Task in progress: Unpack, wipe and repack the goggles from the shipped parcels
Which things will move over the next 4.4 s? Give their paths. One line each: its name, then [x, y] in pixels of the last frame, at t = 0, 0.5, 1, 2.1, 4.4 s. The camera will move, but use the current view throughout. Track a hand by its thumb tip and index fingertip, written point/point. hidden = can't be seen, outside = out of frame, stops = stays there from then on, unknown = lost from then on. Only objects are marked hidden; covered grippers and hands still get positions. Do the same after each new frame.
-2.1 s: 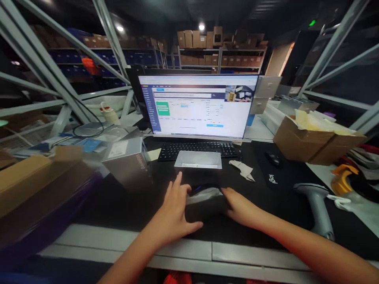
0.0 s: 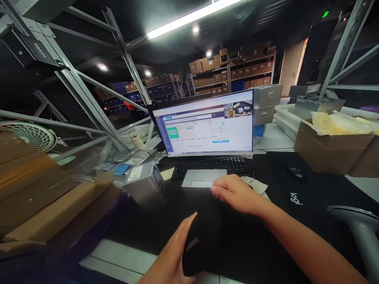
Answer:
black zippered goggles case: [203, 233] [209, 194] [235, 157] [198, 201] hidden
silver inner box tray: [203, 179] [203, 179] [206, 184] [205, 214] hidden
left hand: [190, 264]/[195, 216] [195, 207]/[200, 181] [192, 196]/[192, 197] [194, 233]/[187, 191] unknown
right hand: [212, 188]/[219, 200] [214, 194]/[213, 162] [251, 148]/[254, 135] [182, 188]/[187, 174] unknown

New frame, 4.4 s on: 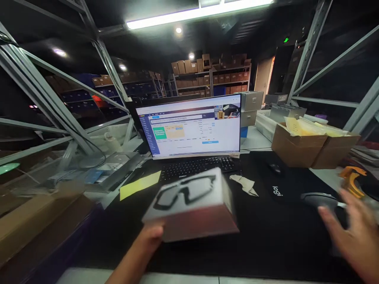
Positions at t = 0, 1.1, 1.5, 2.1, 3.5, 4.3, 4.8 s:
silver goggles box with goggles picture: hidden [176, 206] [198, 210] [202, 212] [195, 209] [184, 204] [178, 203]
grey barcode scanner: [323, 205] [280, 224] [315, 208] [315, 208] [315, 208] [315, 208] hidden

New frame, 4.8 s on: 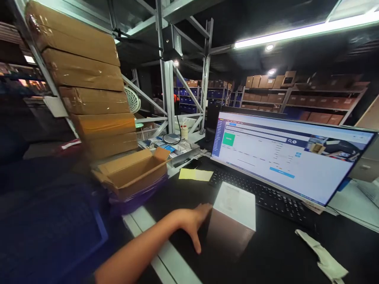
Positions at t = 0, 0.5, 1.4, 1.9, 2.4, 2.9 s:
yellow sticker sheet: [196, 174] [202, 175] [193, 181] [193, 181] [194, 180] [182, 177]

